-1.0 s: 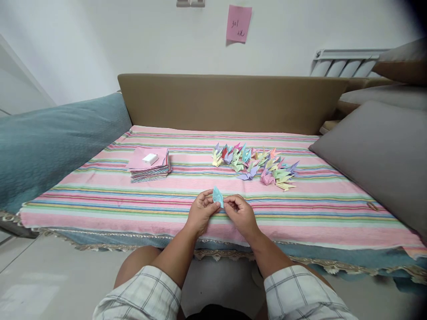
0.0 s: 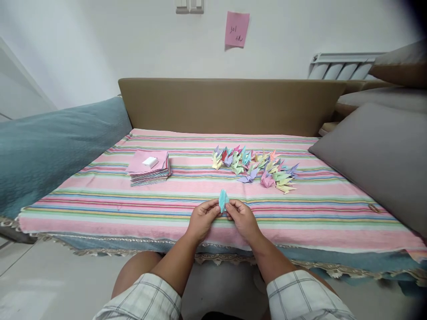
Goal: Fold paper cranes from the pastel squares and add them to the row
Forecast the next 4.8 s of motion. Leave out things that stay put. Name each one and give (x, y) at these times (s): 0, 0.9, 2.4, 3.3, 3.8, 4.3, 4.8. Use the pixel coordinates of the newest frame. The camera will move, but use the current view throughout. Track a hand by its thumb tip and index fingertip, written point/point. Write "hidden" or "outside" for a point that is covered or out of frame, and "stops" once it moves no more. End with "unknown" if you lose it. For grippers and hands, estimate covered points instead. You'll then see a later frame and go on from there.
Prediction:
left hand: (221, 208)/(221, 199) (224, 211)/(222, 204) (223, 210)/(220, 205) (223, 209)/(219, 202) (224, 211)/(221, 208) stops

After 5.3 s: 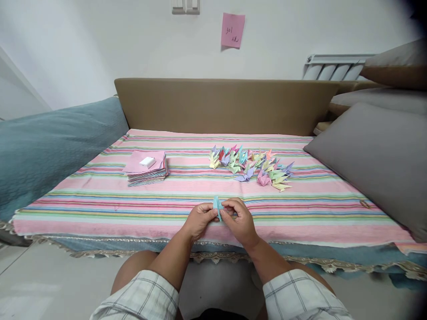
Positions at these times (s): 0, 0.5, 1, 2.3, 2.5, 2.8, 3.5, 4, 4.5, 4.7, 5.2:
light blue paper crane: (218, 206) (219, 209) (220, 208) (221, 213) (222, 213) (222, 213) (222, 215) (223, 213) (220, 209) stops
left hand: (220, 211)/(222, 211) (219, 212)/(224, 215) (221, 212)/(223, 215) (224, 214)/(221, 219) (224, 215)/(221, 219) (224, 214)/(221, 220) (226, 217)/(222, 221) (226, 214)/(221, 219) (223, 210)/(222, 213) stops

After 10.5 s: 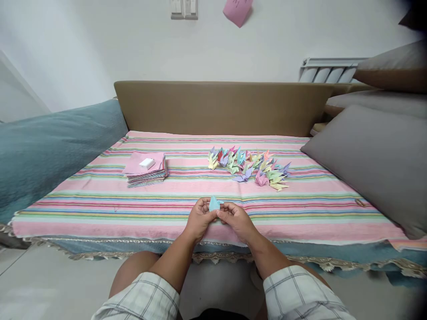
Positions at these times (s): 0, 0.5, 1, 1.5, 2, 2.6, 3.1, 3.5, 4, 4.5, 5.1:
left hand: (220, 211)/(214, 202) (219, 209)/(216, 207) (217, 208)/(217, 210) (216, 208)/(215, 210) (219, 210)/(216, 203) (218, 208)/(212, 209) (215, 209)/(212, 208) (215, 206)/(215, 210) stops
right hand: (218, 212)/(217, 207) (218, 212)/(217, 211) (217, 213)/(218, 213) (215, 216)/(217, 218) (222, 207)/(223, 210) (220, 210)/(222, 209) (220, 212)/(218, 210) (221, 210)/(222, 213) (224, 207)/(223, 210) (224, 207)/(222, 207) (222, 207)/(223, 212)

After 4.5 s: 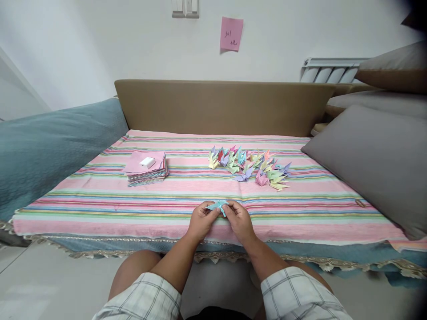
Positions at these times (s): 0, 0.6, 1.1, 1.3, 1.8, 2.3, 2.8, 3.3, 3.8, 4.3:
left hand: (222, 209)/(218, 209) (221, 208)/(217, 209) (221, 206)/(222, 214) (220, 208)/(222, 217) (220, 207)/(222, 220) (219, 205)/(221, 216) (212, 202)/(216, 208) (212, 201)/(215, 210) (211, 200)/(215, 206) (209, 199)/(210, 205)
right hand: (224, 206)/(222, 207) (222, 206)/(223, 212) (222, 206)/(221, 210) (223, 206)/(222, 212) (222, 206)/(222, 215) (223, 205)/(222, 212) (225, 203)/(222, 208) (225, 202)/(224, 207) (230, 199)/(226, 205) (233, 197)/(232, 202)

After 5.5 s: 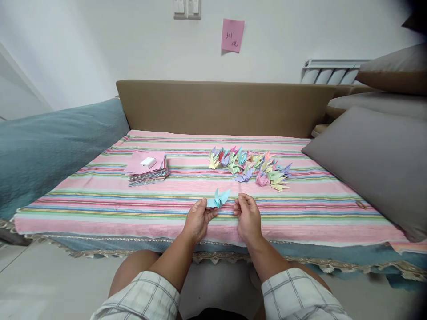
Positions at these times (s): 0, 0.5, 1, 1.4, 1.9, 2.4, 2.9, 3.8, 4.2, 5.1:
light blue paper crane: (218, 201) (222, 202) (222, 203) (249, 184) (298, 184) (293, 179) (292, 183) stops
left hand: (208, 198)/(209, 203) (214, 204)/(215, 208) (212, 202)/(217, 206) (209, 200)/(214, 211) (210, 201)/(214, 211) (212, 201)/(214, 211) (213, 202)/(215, 211) (187, 184)/(187, 186) (157, 175)/(154, 168) (156, 171)/(152, 166)
right hand: (239, 196)/(239, 197) (225, 205)/(227, 199) (227, 203)/(227, 202) (253, 186)/(253, 186) (305, 185)/(301, 185) (298, 182)/(294, 184) (300, 183)/(304, 182) (227, 199)/(223, 198) (223, 203)/(220, 203) (223, 202)/(220, 202)

